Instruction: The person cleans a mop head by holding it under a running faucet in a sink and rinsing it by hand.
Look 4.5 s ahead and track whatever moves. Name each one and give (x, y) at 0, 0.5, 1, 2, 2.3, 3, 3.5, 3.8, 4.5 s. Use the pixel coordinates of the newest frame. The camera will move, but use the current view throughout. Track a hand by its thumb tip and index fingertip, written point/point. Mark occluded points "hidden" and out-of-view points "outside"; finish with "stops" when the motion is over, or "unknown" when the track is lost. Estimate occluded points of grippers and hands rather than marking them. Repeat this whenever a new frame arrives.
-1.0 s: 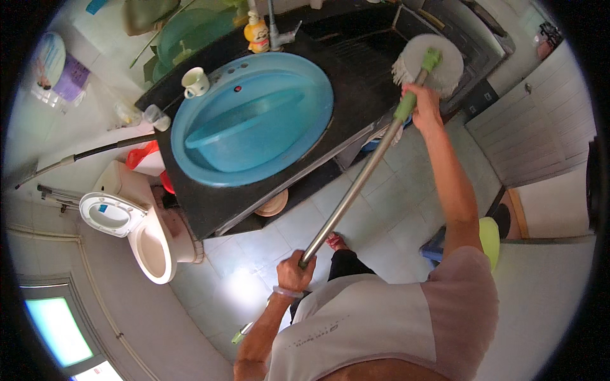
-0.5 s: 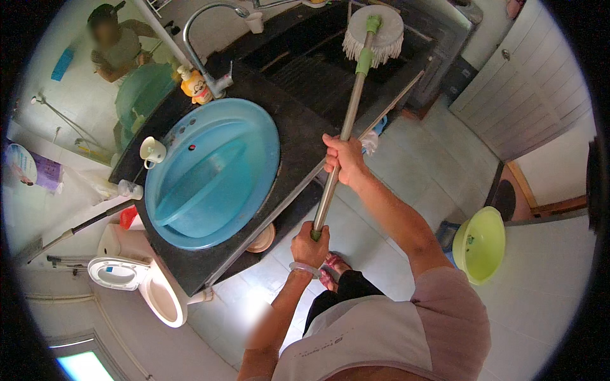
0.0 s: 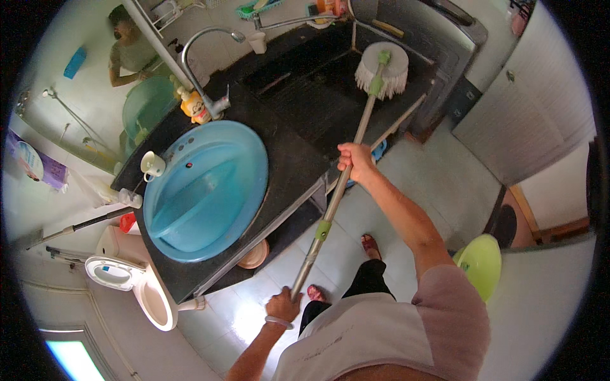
mop with round white head and green-trimmed metal handle: (351, 160) (379, 83) (450, 5) (480, 76) (473, 85) (454, 90) (446, 87) (446, 87) hidden
left hand: (302, 294)/(288, 295) (294, 180)/(289, 172) unknown
right hand: (341, 143)/(352, 148) (372, 66)/(376, 73) (426, 14)/(424, 14) (496, 96)/(480, 96) (485, 108)/(471, 108) (459, 159)/(461, 161) (456, 165)/(458, 163) (443, 156)/(445, 154) (335, 216)/(334, 214)

